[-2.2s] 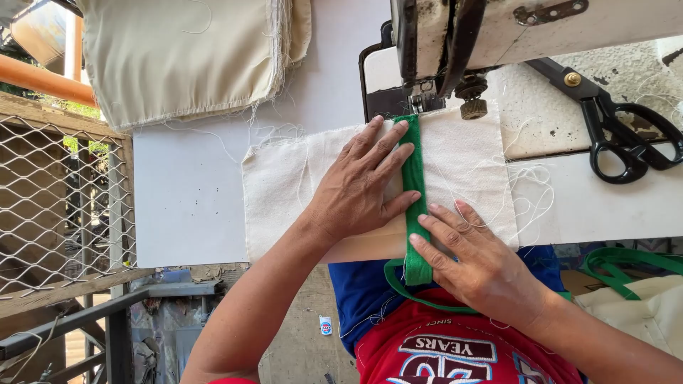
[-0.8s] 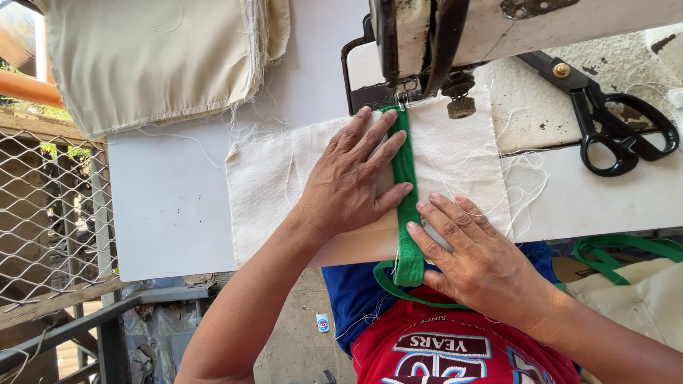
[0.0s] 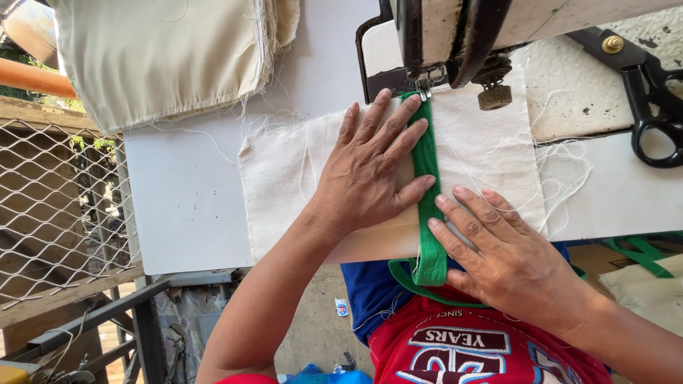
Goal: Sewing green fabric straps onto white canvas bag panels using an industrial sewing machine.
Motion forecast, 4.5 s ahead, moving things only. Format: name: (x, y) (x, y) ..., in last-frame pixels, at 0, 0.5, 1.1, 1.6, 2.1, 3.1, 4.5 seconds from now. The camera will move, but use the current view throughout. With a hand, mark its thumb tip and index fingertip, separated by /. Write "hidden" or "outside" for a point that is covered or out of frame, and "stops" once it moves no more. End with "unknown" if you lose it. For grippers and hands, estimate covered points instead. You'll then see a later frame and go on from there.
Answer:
white canvas bag panel: (390, 187) (391, 187) (391, 194) (388, 202) (383, 208) (384, 201) (395, 196)
green fabric strap: (429, 197) (433, 201) (429, 213) (428, 230) (433, 232) stops
left hand: (434, 179)/(426, 123) (433, 177)/(426, 120) (430, 182)/(422, 124) (421, 218)/(414, 180) (424, 235)/(415, 190) (427, 241)/(419, 219) (437, 236)/(424, 213)
right hand: (442, 268)/(431, 224) (463, 276)/(461, 223) (536, 252)/(584, 179) (433, 287)/(430, 285) (445, 301)/(446, 314) (450, 298)/(461, 313) (590, 212)/(587, 190)

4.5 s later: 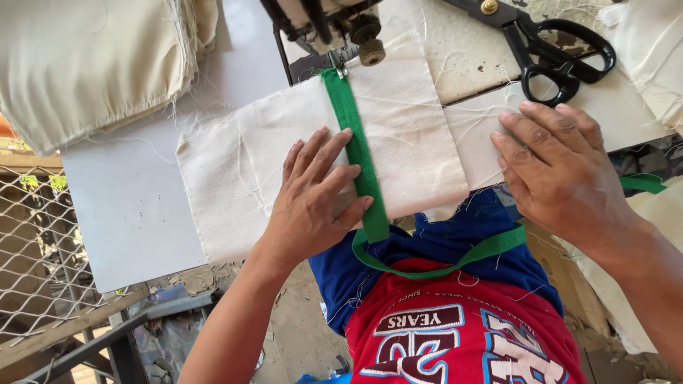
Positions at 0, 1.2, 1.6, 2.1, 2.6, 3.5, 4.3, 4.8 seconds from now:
white canvas bag panel: (326, 165) (326, 162) (316, 180) (306, 167) (309, 168) (327, 170) (312, 170) (310, 169)
green fabric strap: (369, 192) (366, 187) (358, 186) (347, 167) (338, 163) (364, 185) (355, 183) (355, 181)
left hand: (369, 198)/(355, 178) (368, 198)/(356, 157) (369, 216)/(351, 159) (354, 196)/(344, 143) (347, 183)/(327, 133) (370, 190)/(353, 135) (354, 196)/(342, 176) (350, 194)/(345, 180)
right hand: (500, 155)/(494, 135) (469, 168)/(464, 157) (433, 181)/(432, 160) (430, 171)/(435, 142) (436, 172)/(427, 132) (416, 156)/(411, 112) (392, 214)/(366, 215) (391, 214)/(367, 214)

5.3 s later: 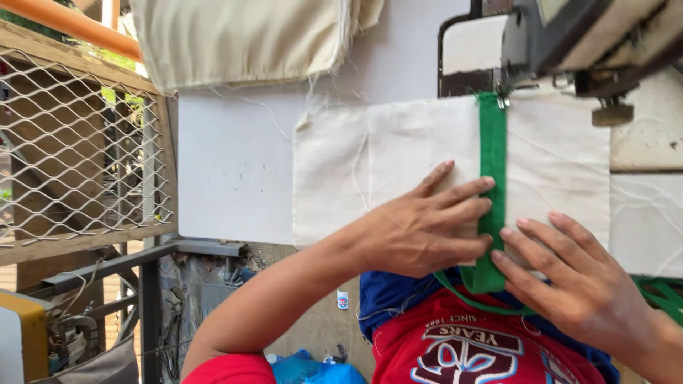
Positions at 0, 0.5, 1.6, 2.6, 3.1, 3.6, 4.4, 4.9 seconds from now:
white canvas bag panel: (450, 187) (446, 156) (457, 156) (473, 152) (479, 153) (483, 141) (464, 150) (464, 149)
green fabric strap: (492, 208) (487, 177) (498, 206) (506, 206) (508, 201) (494, 187) (506, 202) (505, 198)
left hand: (471, 256)/(479, 246) (471, 227)/(472, 203) (479, 201)/(500, 165) (474, 225)/(498, 181) (477, 224)/(501, 181) (461, 213)/(489, 167) (475, 233)/(496, 203) (475, 233)/(497, 217)
right hand: (505, 281)/(496, 256) (502, 250)/(491, 210) (496, 274)/(487, 241) (521, 288)/(496, 272) (518, 283)/(494, 269) (462, 265)/(452, 251) (513, 293)/(500, 276) (512, 291)/(498, 275)

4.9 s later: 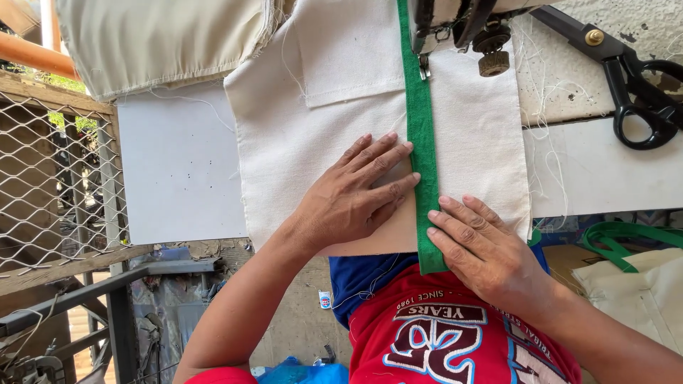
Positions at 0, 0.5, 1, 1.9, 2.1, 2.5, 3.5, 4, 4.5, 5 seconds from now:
white canvas bag panel: (382, 119) (380, 121) (379, 118) (368, 75) (366, 44) (351, 13) (328, 27) (324, 111) (330, 142) (327, 138)
green fabric strap: (424, 160) (422, 162) (420, 150) (415, 109) (413, 100) (409, 107) (420, 106) (426, 83) (390, 82) (382, 80)
left hand: (402, 197)/(420, 179) (397, 202)/(417, 188) (397, 208)/(420, 195) (382, 173)/(412, 168) (384, 143)/(411, 137) (379, 83)/(401, 84) (387, 99)/(413, 91) (388, 109)/(384, 59) (407, 130)/(407, 83) (409, 127)/(409, 84)
right hand: (441, 246)/(427, 233) (458, 217)/(439, 196) (458, 227)/(434, 204) (441, 217)/(432, 170) (436, 180)/(430, 140) (428, 131)/(419, 86) unknown

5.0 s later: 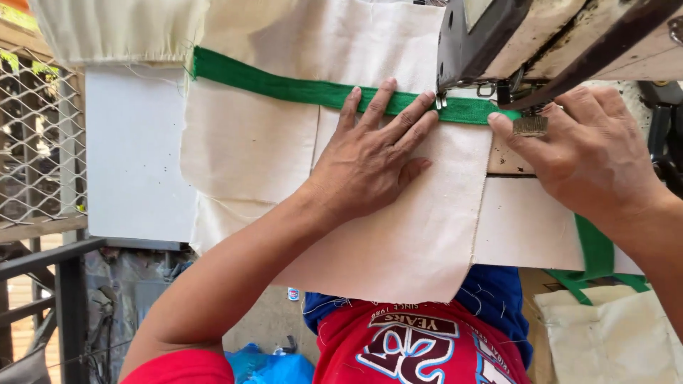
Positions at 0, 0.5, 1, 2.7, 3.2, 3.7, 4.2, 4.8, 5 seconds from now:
white canvas bag panel: (336, 155) (332, 152) (337, 135) (472, 204) (466, 167) (466, 167) (475, 134) (480, 136) (467, 145)
green fabric strap: (406, 103) (399, 101) (394, 86) (419, 179) (417, 159) (419, 153) (422, 137) (416, 115) (419, 131)
left hand: (429, 161)/(435, 113) (427, 158)/(431, 110) (425, 143)/(438, 91) (416, 224)/(419, 161) (419, 221)/(418, 164) (419, 254)/(417, 193) (424, 211)/(425, 148) (428, 213)/(423, 149) (417, 236)/(416, 205)
right hand: (526, 124)/(495, 120) (539, 116)/(491, 115) (521, 102)/(498, 99) (614, 163)/(591, 112) (432, 238)/(423, 200) (433, 256)/(424, 220) (437, 212)/(429, 180) (435, 217)/(424, 188) (436, 255)/(426, 220)

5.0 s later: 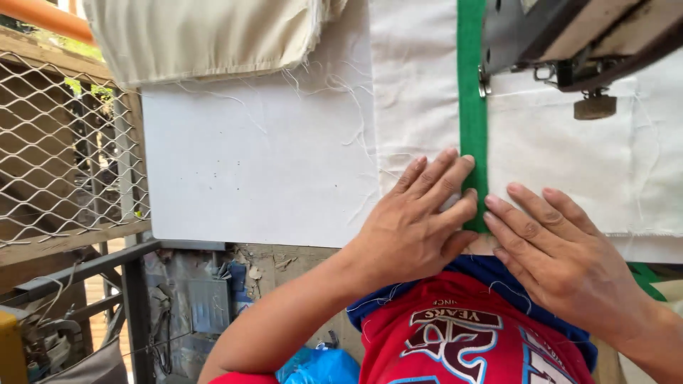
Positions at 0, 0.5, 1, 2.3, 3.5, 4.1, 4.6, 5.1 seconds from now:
white canvas bag panel: (528, 133) (523, 117) (439, 41) outside outside outside (408, 221) (473, 227)
green fabric strap: (473, 123) (471, 105) (467, 53) outside outside (427, 67) (444, 233) (526, 243)
left hand: (475, 232)/(473, 199) (457, 199)/(466, 192) (456, 174)/(470, 140) (462, 129)/(470, 89) outside (392, 40)/(390, 51) (428, 230)/(422, 168) (463, 221)/(447, 167)
right hand: (495, 250)/(483, 214) (492, 222)/(482, 191) (482, 181)/(483, 137) (493, 149)/(508, 94) unknown

